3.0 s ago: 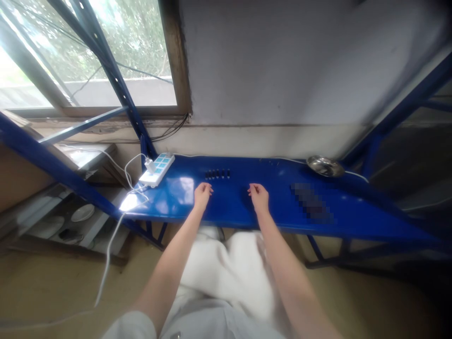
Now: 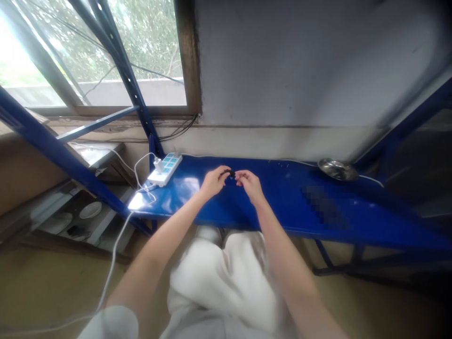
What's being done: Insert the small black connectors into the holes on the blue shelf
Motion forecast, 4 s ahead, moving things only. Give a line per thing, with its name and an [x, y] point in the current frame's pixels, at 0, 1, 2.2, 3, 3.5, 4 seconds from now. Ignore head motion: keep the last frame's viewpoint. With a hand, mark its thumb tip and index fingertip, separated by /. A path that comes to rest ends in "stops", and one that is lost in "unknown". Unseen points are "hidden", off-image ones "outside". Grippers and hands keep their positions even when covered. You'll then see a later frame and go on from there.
small black connector: [232, 173] [235, 172] [234, 171] [241, 176] [257, 167] [259, 170]
small clear tube: hidden [248, 175] [235, 166] hidden hidden hidden
left hand: [228, 174]/[231, 170] [236, 173]/[237, 171] [237, 170]/[232, 175] [236, 176]/[238, 177] [223, 183]/[226, 189] [223, 183]/[226, 189]
right hand: [238, 174]/[235, 176] [247, 171]/[248, 176] [237, 173]/[236, 175] [240, 179]/[245, 181] [255, 170]/[258, 172] [256, 171]/[257, 173]

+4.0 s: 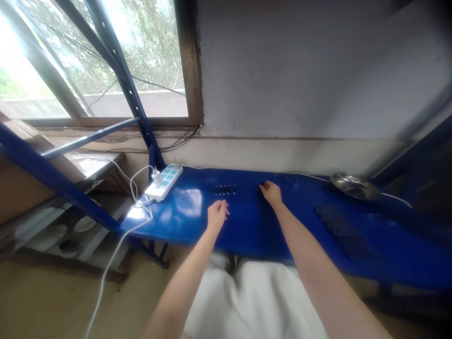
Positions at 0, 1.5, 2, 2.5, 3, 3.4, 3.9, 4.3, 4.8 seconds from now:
small black connector: [234, 189] [234, 189] [235, 191] [237, 191] [237, 205] [235, 206] [236, 209] stops
left hand: [225, 201]/[228, 207] [225, 202]/[228, 208] [225, 202]/[228, 208] [225, 202]/[228, 208] [233, 207]/[237, 202] [230, 207]/[234, 202] [232, 208]/[236, 206] [231, 206]/[233, 213] [228, 202]/[231, 213]
right hand: [261, 186]/[262, 188] [266, 191]/[265, 192] [233, 194]/[236, 191] [236, 192]/[236, 191] [242, 203]/[234, 197] [244, 205]/[238, 195] [243, 202]/[241, 210] stops

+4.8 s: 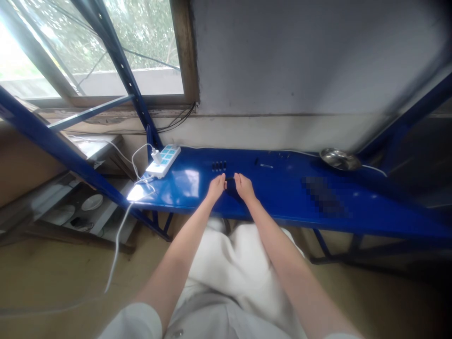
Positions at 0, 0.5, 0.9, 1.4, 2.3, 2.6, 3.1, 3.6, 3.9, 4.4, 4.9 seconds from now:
small black connector: [229, 179] [227, 176] [228, 175] [227, 176] [222, 176] [221, 176] [222, 176] [215, 175] [220, 177] [242, 178] [256, 168]
small clear tube: hidden hidden hidden hidden [231, 177] [230, 176] [227, 176] [226, 177] [229, 176] [263, 174] [264, 170]
left hand: [224, 174]/[226, 185] [226, 179]/[227, 177] [227, 178]/[227, 177] [224, 176]/[224, 184] [222, 176]/[223, 181] [219, 173]/[221, 181] [224, 175]/[224, 174] [215, 174]/[216, 175] [223, 177]/[222, 178] [246, 179]/[244, 179] [258, 170]/[256, 172]
right hand: [236, 175]/[236, 184] [237, 174]/[236, 179] [237, 175]/[236, 179] [236, 176]/[234, 180] [233, 177]/[232, 180] [232, 177]/[230, 178] [232, 179]/[226, 175] [232, 179]/[229, 179] [234, 179]/[232, 179] [262, 175]/[261, 175] [263, 171]/[264, 172]

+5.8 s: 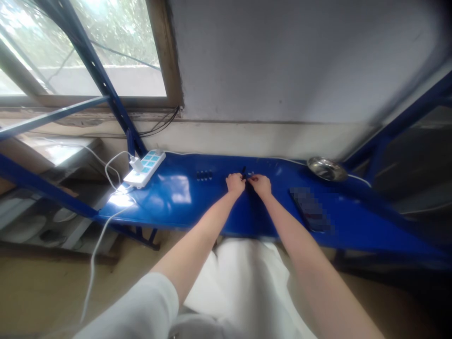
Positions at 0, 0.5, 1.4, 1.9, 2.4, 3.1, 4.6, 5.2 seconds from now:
left hand: [244, 180]/[243, 181] [244, 177]/[243, 177] [235, 178]/[236, 177] [224, 186]/[227, 185] [221, 187]/[225, 184] [220, 187]/[224, 185] [220, 189]/[224, 186] [213, 188]/[216, 185]
right hand: [249, 180]/[250, 180] [248, 178]/[249, 177] [254, 176]/[254, 171] [256, 172]/[255, 172] [252, 173]/[252, 173] [251, 175]/[250, 173] [251, 178]/[251, 177] [250, 179]/[249, 179]

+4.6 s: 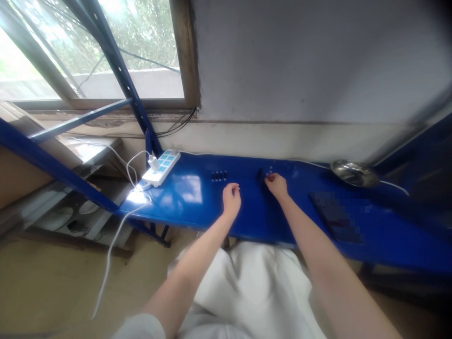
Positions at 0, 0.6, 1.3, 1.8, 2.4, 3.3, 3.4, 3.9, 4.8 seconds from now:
small black connector: [225, 175] [225, 175] [226, 176] [231, 176] [234, 183] [221, 191] [216, 189] [222, 188] [249, 186]
small clear tube: hidden hidden hidden hidden hidden [237, 191] [233, 192] [236, 191] [268, 188]
left hand: [235, 190]/[239, 187] [228, 189]/[231, 186] [215, 191]/[217, 189] [214, 186]/[215, 182] [229, 184]/[234, 181] [222, 182]/[220, 200] [218, 181]/[218, 198] [227, 190]/[226, 184] [250, 187]/[253, 185]
right hand: [267, 179]/[267, 179] [267, 181]/[265, 181] [224, 180]/[226, 177] [229, 179]/[228, 177] [239, 184]/[236, 179] [239, 188]/[240, 202] [236, 191]/[237, 199] [237, 194]/[236, 193] [267, 188]/[266, 186]

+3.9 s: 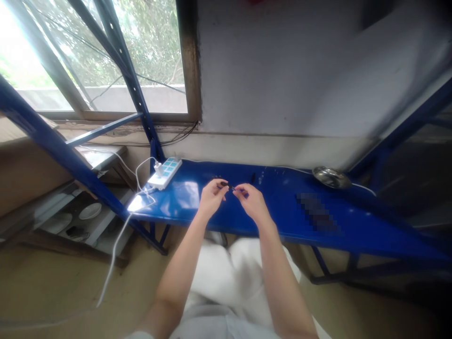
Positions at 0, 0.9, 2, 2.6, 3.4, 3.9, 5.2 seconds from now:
small black connector: [225, 185] [245, 188] [254, 184] stops
small black connector: [220, 180] [220, 180] [220, 180] [220, 180] [219, 179] [234, 186] [227, 192]
small clear tube: [234, 189] [261, 190] [262, 187] stops
left hand: [228, 187]/[226, 183] [246, 190]/[248, 188] [256, 185]/[253, 186] [235, 189]/[233, 177] [225, 183]/[220, 174] [232, 186]/[234, 184] [225, 186]/[227, 192]
right hand: [235, 191]/[234, 192] [261, 190]/[260, 189] [262, 187]/[262, 188] [264, 186]/[266, 184] [243, 188]/[242, 189] [242, 187]/[239, 190] [235, 191]/[232, 191]

